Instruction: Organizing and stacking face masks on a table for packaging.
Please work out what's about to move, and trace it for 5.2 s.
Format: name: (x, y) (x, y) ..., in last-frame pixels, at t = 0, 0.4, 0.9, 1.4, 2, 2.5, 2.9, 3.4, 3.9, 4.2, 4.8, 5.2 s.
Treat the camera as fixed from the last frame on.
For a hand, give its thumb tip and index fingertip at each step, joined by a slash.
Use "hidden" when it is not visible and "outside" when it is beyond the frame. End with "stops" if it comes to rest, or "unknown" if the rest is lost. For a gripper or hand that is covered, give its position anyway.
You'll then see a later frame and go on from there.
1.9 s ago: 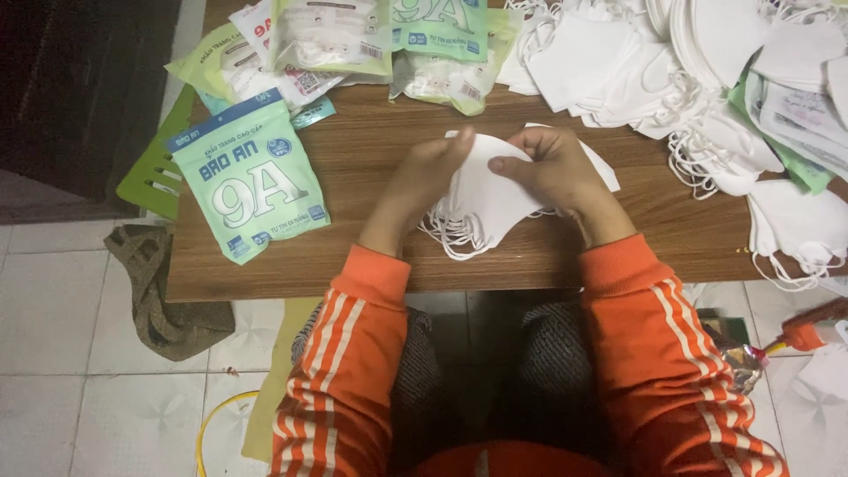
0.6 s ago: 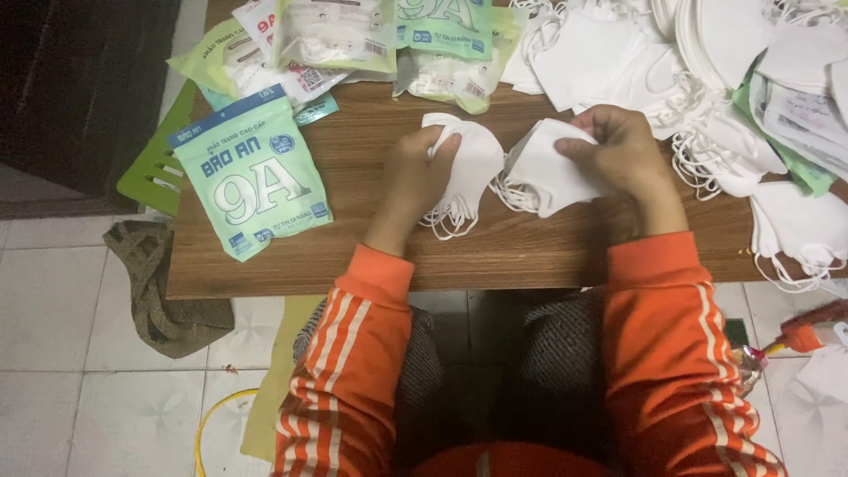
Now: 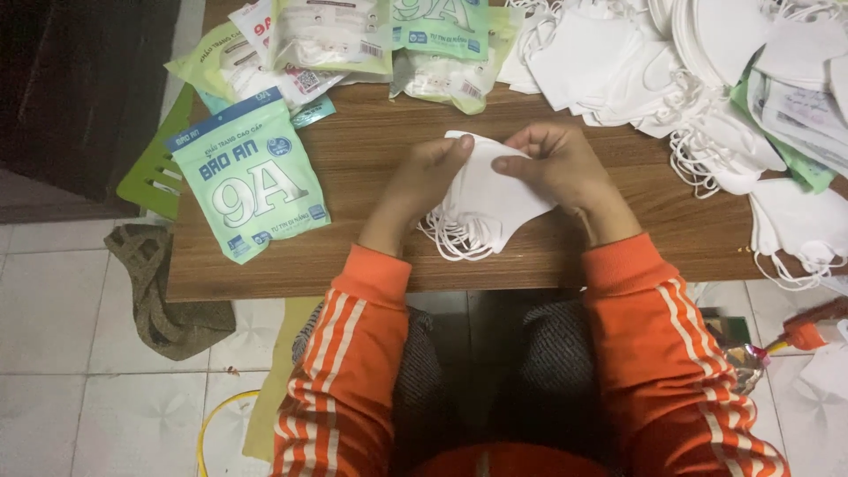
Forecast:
stack of white face masks: (464, 199) (464, 196) (467, 165) (466, 166) (467, 167) (464, 166) (458, 179) (468, 189) (478, 169) stops
white face mask: hidden hidden (545, 165) (563, 157) (576, 151) (583, 117) (514, 167) (499, 180) hidden hidden hidden hidden
left hand: (467, 138)/(476, 163) (481, 154)/(481, 163) (450, 131)/(456, 135) (450, 132)/(455, 137) (451, 134)/(455, 137) (450, 141)/(450, 142) (464, 136)/(469, 144) (480, 147)/(481, 149) (458, 138)/(462, 140) stops
right hand: (499, 168)/(504, 153) (497, 161)/(500, 148) (549, 166)/(563, 141) (584, 155)/(594, 128) (604, 129)/(591, 123) (630, 94)/(628, 85) (534, 138)/(529, 127) (511, 141)/(506, 137) (585, 159)/(606, 133) (585, 160)/(613, 125) (587, 159)/(608, 137) (583, 159)/(610, 132)

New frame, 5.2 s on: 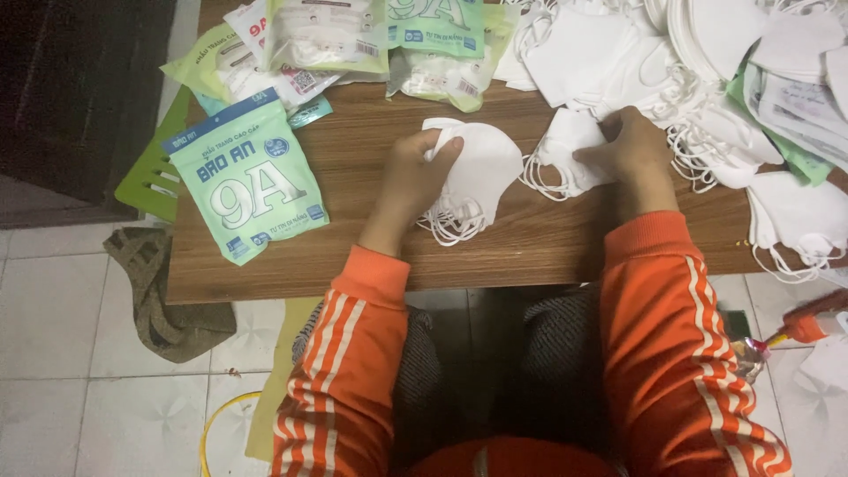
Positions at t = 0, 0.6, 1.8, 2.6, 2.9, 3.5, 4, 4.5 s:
white face mask: hidden hidden hidden (575, 148) (574, 147) (541, 143) (514, 164) (511, 167)
left hand: (454, 137)/(458, 140) (453, 138)/(459, 140) (462, 143)/(466, 143) (465, 145)/(467, 143) (466, 144)/(468, 142) (477, 151)/(480, 108) (489, 150)/(485, 123) (478, 152)/(492, 141)
right hand: (583, 157)/(609, 130) (610, 124)/(607, 111) (540, 131)/(546, 122) (593, 147)/(609, 124) (604, 137)/(605, 119) (576, 115)/(570, 109) (529, 139)/(527, 139) (526, 139)/(522, 140)

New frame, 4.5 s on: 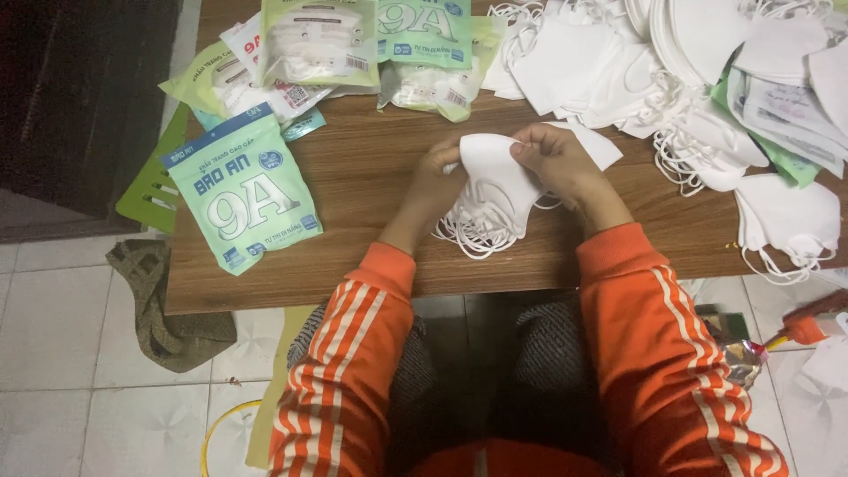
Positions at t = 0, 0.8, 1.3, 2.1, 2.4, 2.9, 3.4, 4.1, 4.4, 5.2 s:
stack of white face masks: (477, 183) (500, 191) (477, 151) (491, 181) (489, 185) (390, 118) (434, 143) (439, 153) (441, 157) (455, 184)
small pile of white face masks: hidden hidden (475, 220) (475, 220) (475, 220) (469, 199) (522, 161) (567, 152) stops
white face mask: (591, 146) (570, 161) (582, 116) (494, 178) hidden hidden hidden hidden hidden hidden
white face mask: hidden hidden hidden hidden hidden hidden hidden (566, 147) (552, 135) (485, 174)
left hand: (468, 161)/(481, 150) (490, 171)/(491, 169) (453, 148)/(458, 136) (456, 144)/(472, 134) (459, 150)/(473, 140) (356, 116)/(361, 95) (404, 126)/(412, 106) (412, 128)/(423, 120) (416, 131)/(425, 129) (441, 139)/(452, 133)
right hand: (515, 147)/(511, 149) (583, 149)/(608, 134) (596, 111)/(614, 99) (510, 162)/(518, 149) (504, 167)/(511, 152) (454, 215)/(455, 197) (552, 165)/(547, 146) (584, 142)/(599, 123) (589, 104)/(596, 98) (508, 144)/(507, 135)

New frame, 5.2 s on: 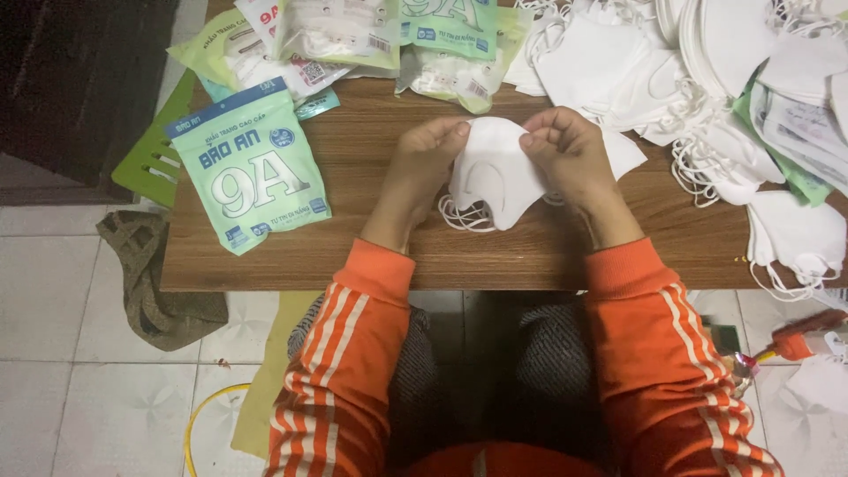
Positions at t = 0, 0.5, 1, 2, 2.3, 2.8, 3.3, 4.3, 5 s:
stack of white face masks: (470, 175) (481, 179) (482, 162) (481, 148) (484, 145) (470, 133) (470, 139) (473, 158) (475, 150)
white face mask: hidden hidden hidden hidden hidden hidden (577, 147) (500, 166) hidden
left hand: (461, 127)/(471, 122) (474, 132)/(476, 121) (450, 125)/(457, 110) (436, 107)/(446, 94) (432, 94)/(443, 78) (468, 130)/(479, 114) (462, 122)/(468, 120) (478, 134)/(484, 135) (450, 120)/(461, 125)
right hand: (526, 138)/(527, 129) (520, 142)/(520, 136) (501, 164)/(509, 143) (521, 133)/(525, 139) (524, 126)/(528, 135) (553, 138)/(564, 133) (581, 155)/(624, 127) (529, 135)/(529, 128) (579, 156)/(615, 129)

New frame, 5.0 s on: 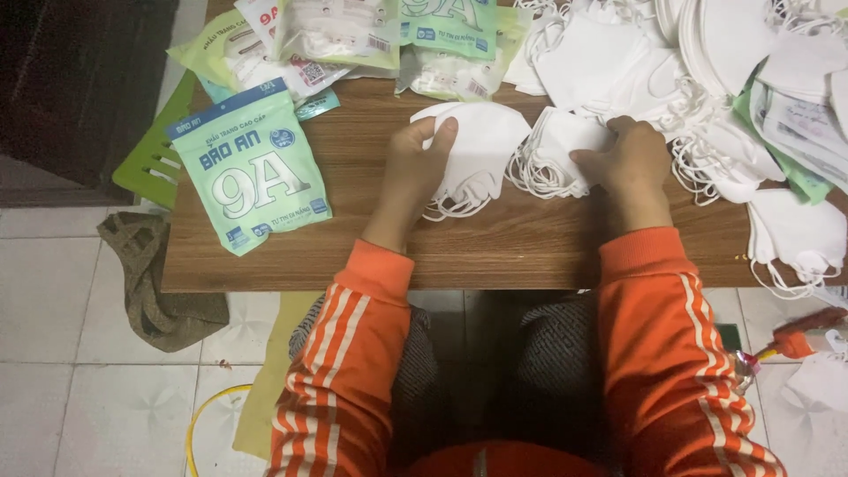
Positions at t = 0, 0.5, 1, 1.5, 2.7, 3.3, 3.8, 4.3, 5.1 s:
white face mask: (567, 146) (568, 146) (542, 157) (509, 171) hidden hidden hidden hidden hidden
white face mask: hidden hidden hidden hidden (566, 148) (567, 149) (563, 145) (508, 167) hidden
left hand: (449, 121)/(460, 126) (445, 119)/(456, 124) (448, 122)/(459, 128) (471, 137)/(476, 138) (436, 117)/(447, 116) (442, 123)/(454, 125) (439, 121)/(451, 121) (462, 135)/(471, 138) (447, 126)/(454, 124)
right hand: (579, 156)/(614, 130) (587, 146)/(604, 135) (572, 125)/(581, 119) (532, 139)/(541, 132) (578, 159)/(613, 130) (594, 156)/(603, 126) (596, 121)/(599, 112) (537, 139)/(543, 134) (561, 139)/(568, 127)

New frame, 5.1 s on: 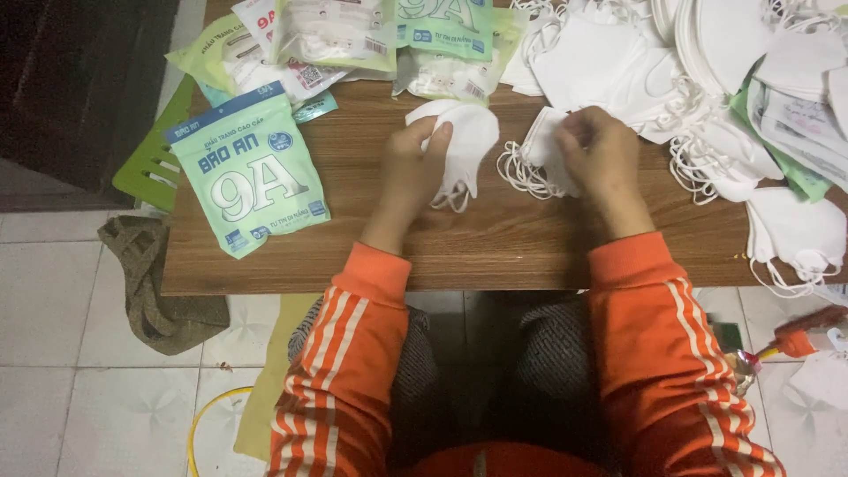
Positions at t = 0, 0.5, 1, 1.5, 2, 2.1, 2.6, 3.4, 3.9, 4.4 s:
stack of white face masks: (461, 143) (468, 148) (468, 147) (465, 150) (477, 163) (480, 163) (486, 167) (477, 158) (478, 159) (468, 161)
white face mask: hidden (561, 145) (561, 147) (537, 147) (501, 166) (499, 166) (497, 172) hidden hidden hidden
white face mask: hidden hidden hidden hidden hidden hidden hidden (565, 147) (566, 146) (544, 155)
left hand: (444, 124)/(451, 122) (445, 125)/(456, 122) (446, 125)/(456, 123) (449, 126)/(457, 125) (464, 130)/(471, 133) (465, 131)/(472, 132) (484, 132)/(476, 134) (445, 122)/(454, 121) stops
right hand: (559, 137)/(566, 125) (571, 158)/(607, 127) (584, 156)/(596, 125) (572, 123)/(573, 116) (530, 137)/(533, 134) (528, 138)/(531, 134) (519, 141)/(522, 135) (576, 164)/(604, 133) (594, 152)/(609, 129) (580, 119)/(581, 110)

